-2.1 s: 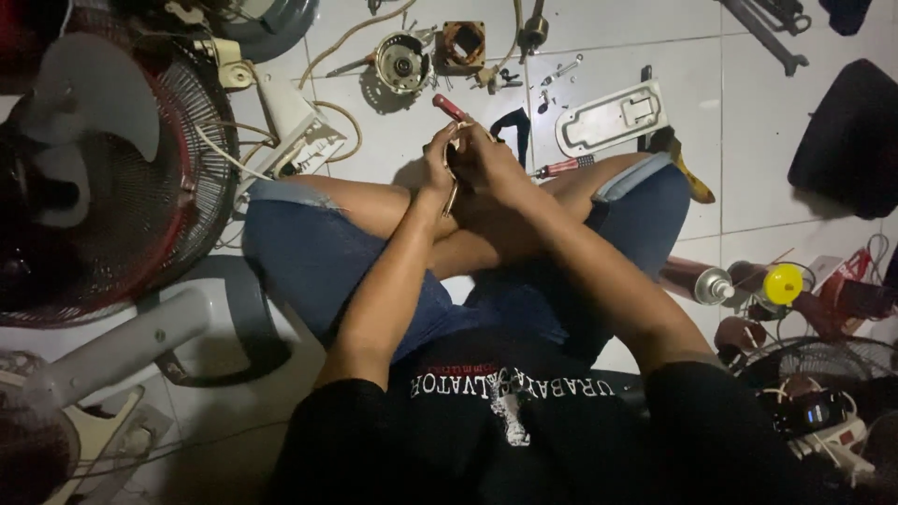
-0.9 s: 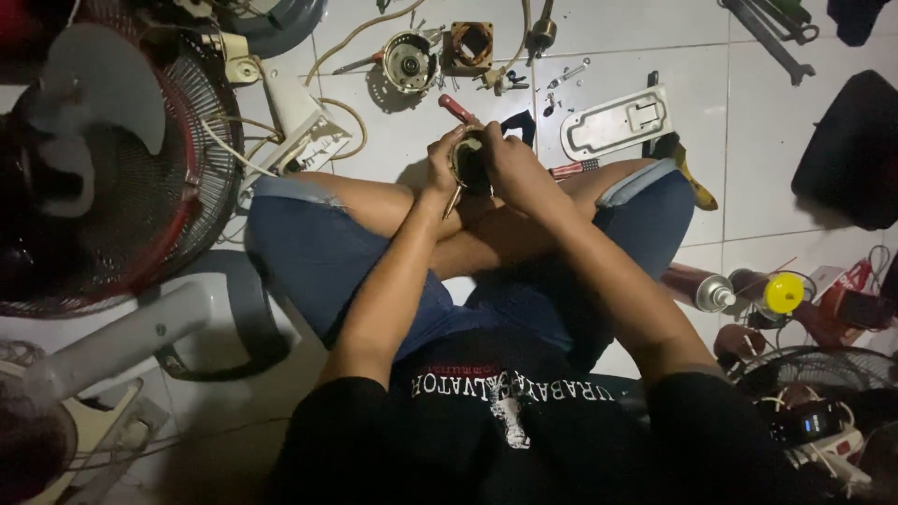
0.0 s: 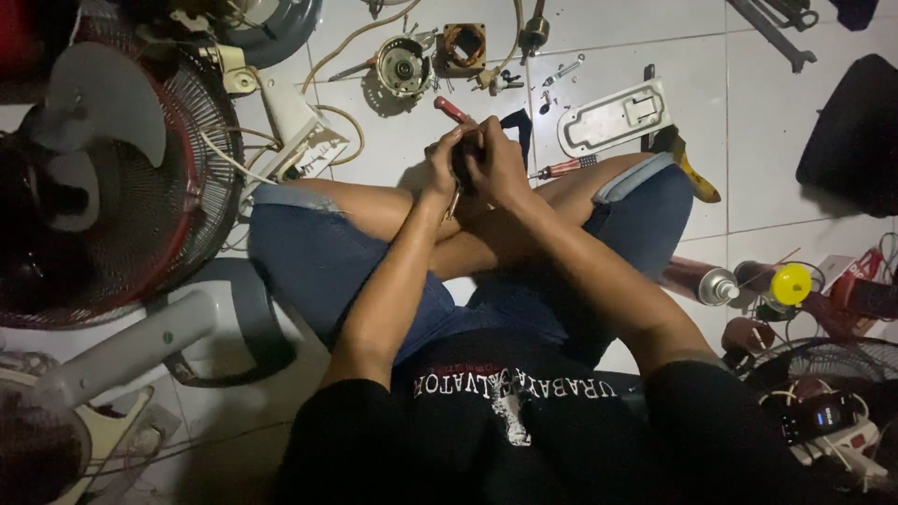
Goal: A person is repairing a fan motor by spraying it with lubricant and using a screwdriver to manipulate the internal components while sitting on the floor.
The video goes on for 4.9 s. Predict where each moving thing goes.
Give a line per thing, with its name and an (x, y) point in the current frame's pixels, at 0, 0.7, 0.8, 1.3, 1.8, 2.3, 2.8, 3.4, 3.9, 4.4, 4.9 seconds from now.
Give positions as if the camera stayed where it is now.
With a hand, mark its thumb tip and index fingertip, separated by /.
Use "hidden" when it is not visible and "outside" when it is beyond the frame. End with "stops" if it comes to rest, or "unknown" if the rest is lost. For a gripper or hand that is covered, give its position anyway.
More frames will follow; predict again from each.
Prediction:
black cleaning rag: (484, 151) (491, 144) (485, 149) (499, 145) (499, 140) (482, 155) (483, 149) (508, 145) (509, 146) (514, 146) (496, 159)
left hand: (459, 122)/(476, 135) (443, 133)/(460, 133) (440, 135)/(456, 134) (457, 124)/(471, 138) (452, 120)/(466, 128) (444, 133)/(461, 136) (436, 140)/(454, 134) (453, 140)/(459, 138) (441, 133)/(463, 132) (450, 133)/(462, 130) (442, 137)/(464, 136)
right hand: (465, 154)/(478, 141) (512, 143)/(504, 115) (492, 154)/(476, 133) (452, 174)/(455, 153) (460, 158)/(458, 141) (485, 172)/(484, 148) (474, 142)/(473, 132) (455, 168)/(448, 164) (474, 173)/(467, 179) (452, 171)/(452, 171) (480, 171)/(473, 164)

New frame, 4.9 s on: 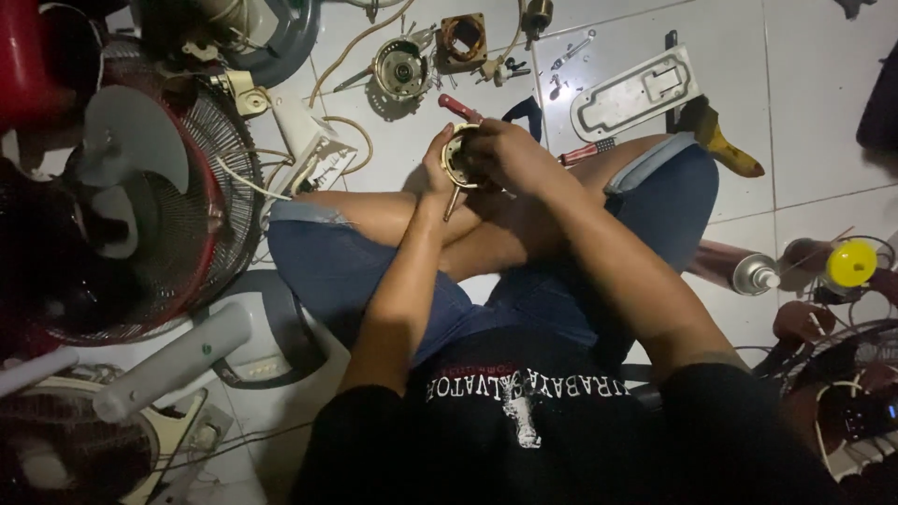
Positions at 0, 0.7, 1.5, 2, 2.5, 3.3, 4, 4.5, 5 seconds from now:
round metal motor end cover with pin: (462, 156) (449, 143) (452, 149) (459, 157) (454, 146) (460, 150) (453, 149) (453, 146) (435, 145)
black cleaning rag: (494, 151) (498, 142) (484, 140) (515, 133) (498, 142) (489, 148) (478, 143) (485, 154) (487, 126)
left hand: (445, 130)/(468, 126) (413, 122)/(452, 107) (439, 131)/(469, 114) (453, 124)/(473, 117) (419, 131)/(446, 116) (434, 132)/(462, 118) (429, 125)/(456, 110) (412, 133)/(431, 120) (406, 136)/(432, 109)
right hand: (478, 165)/(471, 158) (514, 105)/(512, 98) (466, 154)/(469, 128) (464, 162)/(462, 137) (494, 122)/(492, 112) (494, 139)/(498, 123) (479, 155)/(478, 125) (489, 178)/(481, 133) (514, 128)/(505, 89)

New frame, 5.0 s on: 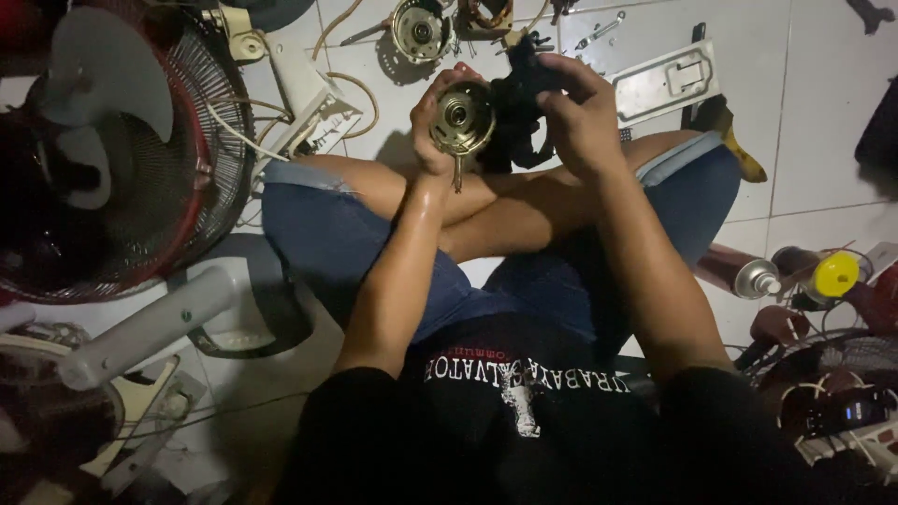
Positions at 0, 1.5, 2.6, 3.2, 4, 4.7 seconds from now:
round metal motor end cover with pin: (460, 116) (439, 98) (399, 85) (443, 86) (453, 95) (463, 110)
black cleaning rag: (518, 101) (542, 110) (518, 130) (514, 118) (506, 111) (477, 110)
left hand: (429, 103)/(461, 75) (396, 88)/(425, 63) (352, 80)/(383, 43) (396, 73)/(428, 48) (417, 87)/(442, 67) (460, 84)/(476, 69)
right hand: (548, 107)/(543, 62) (570, 75)/(563, 54) (464, 143)/(456, 138) (473, 114)/(460, 91) (528, 101)/(520, 78) (474, 115)/(471, 89)

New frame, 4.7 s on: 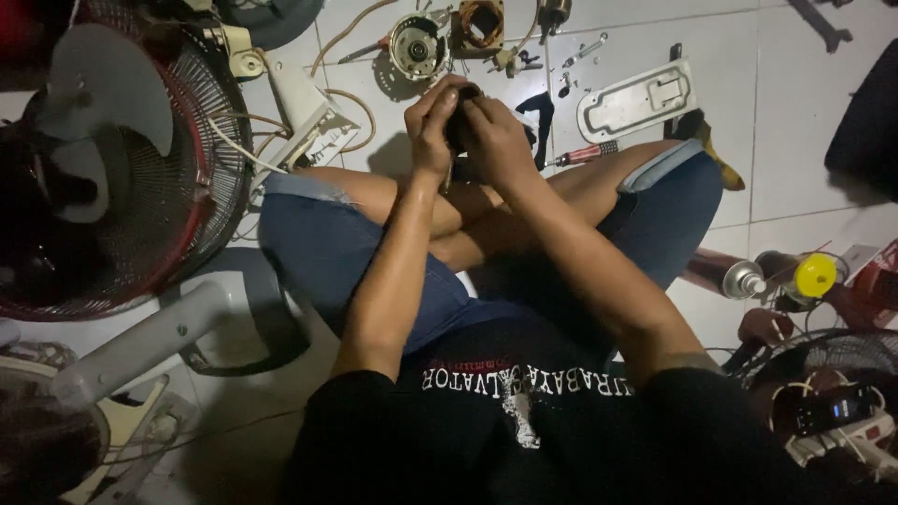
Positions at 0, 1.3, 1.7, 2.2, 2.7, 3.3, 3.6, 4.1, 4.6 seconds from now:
round metal motor end cover with pin: (455, 123) (478, 109) (474, 114) (485, 112) (479, 117) (427, 89) (428, 94) (440, 101) (445, 100)
black cleaning rag: (467, 123) (514, 152) (486, 121) (504, 137) (507, 139) (490, 139) (489, 143) (525, 130) (477, 161)
left hand: (451, 98)/(466, 85) (505, 136)/(467, 64) (486, 133)/(465, 71) (482, 134)/(481, 82) (491, 140)/(468, 81) (445, 100)/(390, 54) (422, 100)/(391, 58) (420, 105)/(420, 59) (409, 98)/(442, 80)
right hand: (464, 128)/(461, 103) (522, 107)/(525, 87) (482, 117)/(475, 95) (494, 144)/(476, 126) (509, 129)/(490, 121) (516, 130)/(510, 105) (515, 133)/(514, 131) (542, 107)/(556, 94) (472, 151)/(454, 128)

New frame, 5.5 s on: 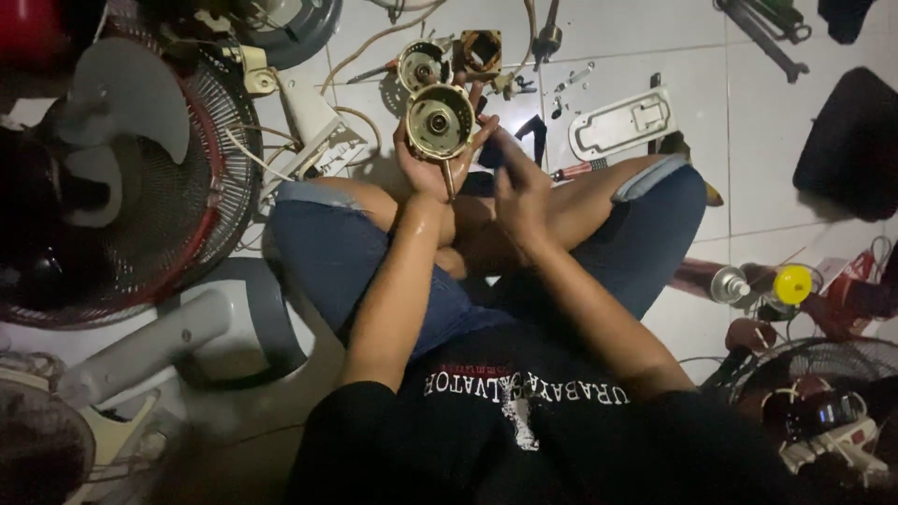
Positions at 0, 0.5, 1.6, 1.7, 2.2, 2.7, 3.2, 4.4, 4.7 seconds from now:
round metal motor end cover with pin: (439, 122) (429, 119) (455, 145) (455, 141) (456, 135) (453, 136) (461, 130) (459, 140) (460, 138)
black cleaning rag: (494, 154) (488, 175) (474, 127) (474, 123) (499, 123) (479, 122) (485, 138) (474, 124) (470, 126)
left hand: (403, 119)/(436, 77) (396, 116)/(422, 81) (440, 126)/(454, 91) (448, 129)/(458, 85) (445, 128)/(456, 78) (440, 125)/(457, 78) (474, 140)/(473, 90) (444, 117)/(465, 88) (441, 114)/(470, 88)
right hand: (504, 175)/(499, 131) (490, 220)/(461, 197) (467, 138)/(477, 143) (472, 149)/(473, 141) (533, 124)/(536, 133) (482, 159)/(481, 112) (476, 151)/(474, 142) (471, 139)/(478, 129) (470, 142)/(477, 127)

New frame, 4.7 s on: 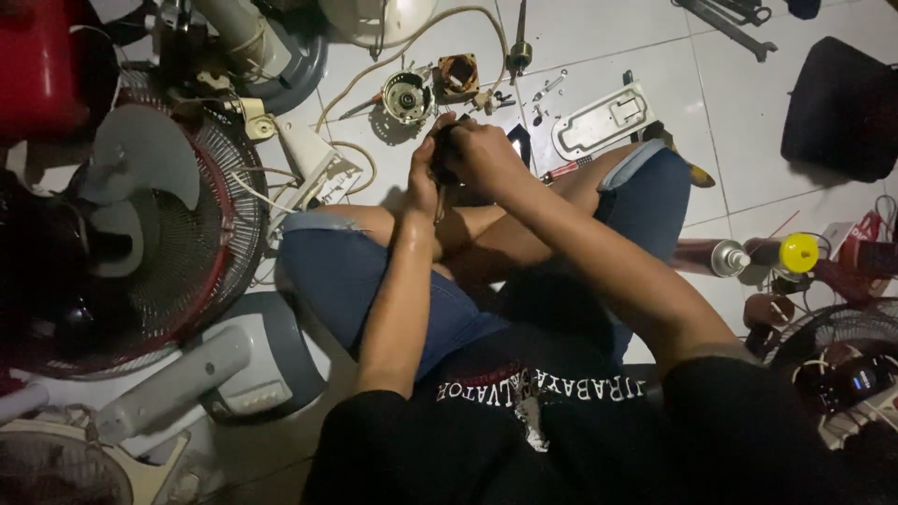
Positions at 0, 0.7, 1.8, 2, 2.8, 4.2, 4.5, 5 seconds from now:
round metal motor end cover with pin: (443, 159) (451, 166) (468, 157) (459, 161) (473, 159) (445, 151) (439, 147) (438, 161)
black cleaning rag: (450, 146) (462, 151) (486, 151) (476, 141) (513, 149) (489, 154) (456, 129) (450, 149)
left hand: (423, 139)/(447, 113) (430, 146)/(453, 129) (437, 135)/(467, 124) (439, 138)/(459, 124) (504, 183)/(468, 118) (406, 139)/(437, 106) (407, 140)/(437, 124) (419, 136)/(443, 119)
right hand: (452, 161)/(457, 147) (452, 149)/(459, 129) (495, 157)/(495, 144) (474, 170)/(470, 155) (526, 143)/(525, 131) (488, 148)/(493, 130) (445, 158)/(448, 133) (443, 188)/(438, 163)

